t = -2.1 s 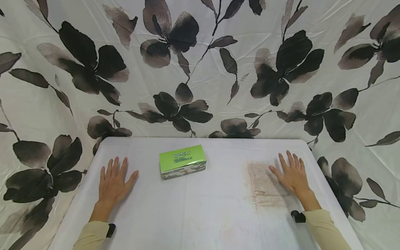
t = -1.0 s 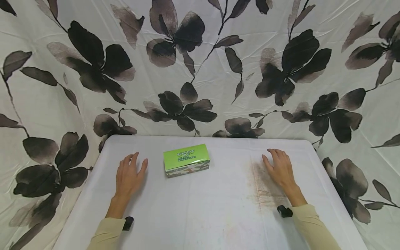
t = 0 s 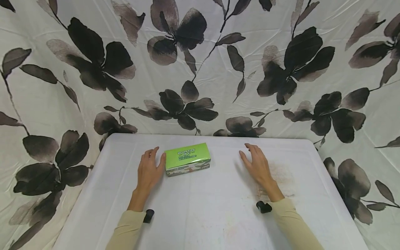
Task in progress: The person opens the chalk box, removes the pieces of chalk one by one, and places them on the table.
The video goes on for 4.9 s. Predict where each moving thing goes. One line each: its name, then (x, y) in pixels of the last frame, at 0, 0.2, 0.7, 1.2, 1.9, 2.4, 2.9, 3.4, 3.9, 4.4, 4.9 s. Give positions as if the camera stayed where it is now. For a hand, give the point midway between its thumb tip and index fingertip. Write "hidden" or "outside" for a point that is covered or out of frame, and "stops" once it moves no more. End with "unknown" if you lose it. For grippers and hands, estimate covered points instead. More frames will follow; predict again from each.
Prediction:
green cardboard chalk box: (187, 160) (187, 160) (188, 159) (191, 159) (194, 160) (198, 163) (203, 168) (205, 171) (207, 175) (206, 179) (207, 179)
left hand: (157, 150) (159, 150) (163, 151) (165, 151) (169, 152) (173, 154) (178, 157) (180, 160) (181, 164) (181, 167) (184, 174)
right hand: (236, 148) (232, 147) (222, 147) (212, 147) (206, 148) (211, 152) (216, 158) (219, 161) (221, 166) (221, 170) (211, 170)

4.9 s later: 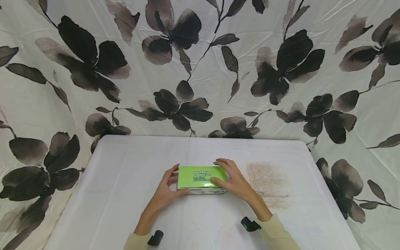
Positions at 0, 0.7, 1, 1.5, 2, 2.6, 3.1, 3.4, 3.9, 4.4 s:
right hand: (206, 170) (198, 177) (197, 177) (197, 175) (207, 162) (218, 167) (217, 161) stops

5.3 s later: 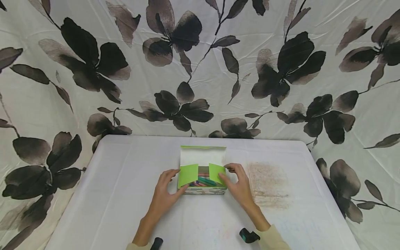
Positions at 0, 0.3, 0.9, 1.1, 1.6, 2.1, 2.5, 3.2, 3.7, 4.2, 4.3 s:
left hand: (179, 177) (180, 179) (178, 179) (174, 179) (170, 179) (169, 182) (172, 184) (170, 184) (169, 178) (168, 169) (168, 167)
right hand: (216, 170) (211, 178) (217, 176) (221, 176) (226, 178) (223, 181) (221, 184) (221, 184) (224, 184) (219, 183) (217, 181)

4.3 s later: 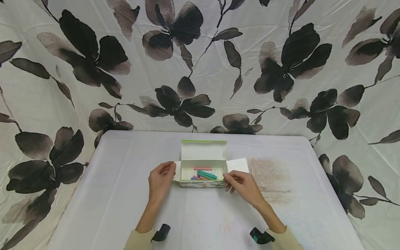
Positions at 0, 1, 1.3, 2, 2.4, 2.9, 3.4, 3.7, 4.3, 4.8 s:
teal chalk stick: (207, 174) (207, 174) (207, 174) (207, 175) (207, 175) (211, 165) (223, 156) (233, 151) (254, 149) (261, 158)
right hand: (218, 177) (200, 169) (200, 175) (200, 176) (201, 175) (206, 166) (217, 155) (227, 150) (249, 148) (256, 156)

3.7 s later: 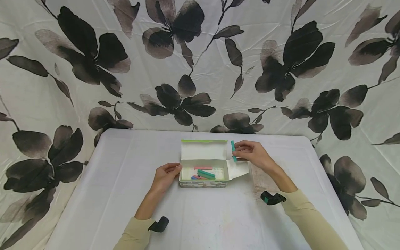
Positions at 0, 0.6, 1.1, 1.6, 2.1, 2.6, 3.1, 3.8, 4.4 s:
teal chalk stick: (234, 151) (255, 149) (262, 158) (260, 167) (258, 168) stops
right hand: (228, 149) (249, 147) (256, 156) (254, 164) (253, 164) (254, 154) (246, 148) (223, 152) (207, 163)

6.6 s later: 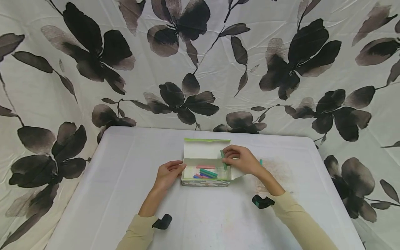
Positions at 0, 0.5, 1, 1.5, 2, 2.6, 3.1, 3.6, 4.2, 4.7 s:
dull green chalk stick: (224, 160) (240, 153) (257, 151) (266, 156) (267, 165) stops
right hand: (217, 156) (235, 148) (252, 147) (260, 151) (262, 160) (260, 165) (263, 155) (256, 146) (233, 151) (215, 161)

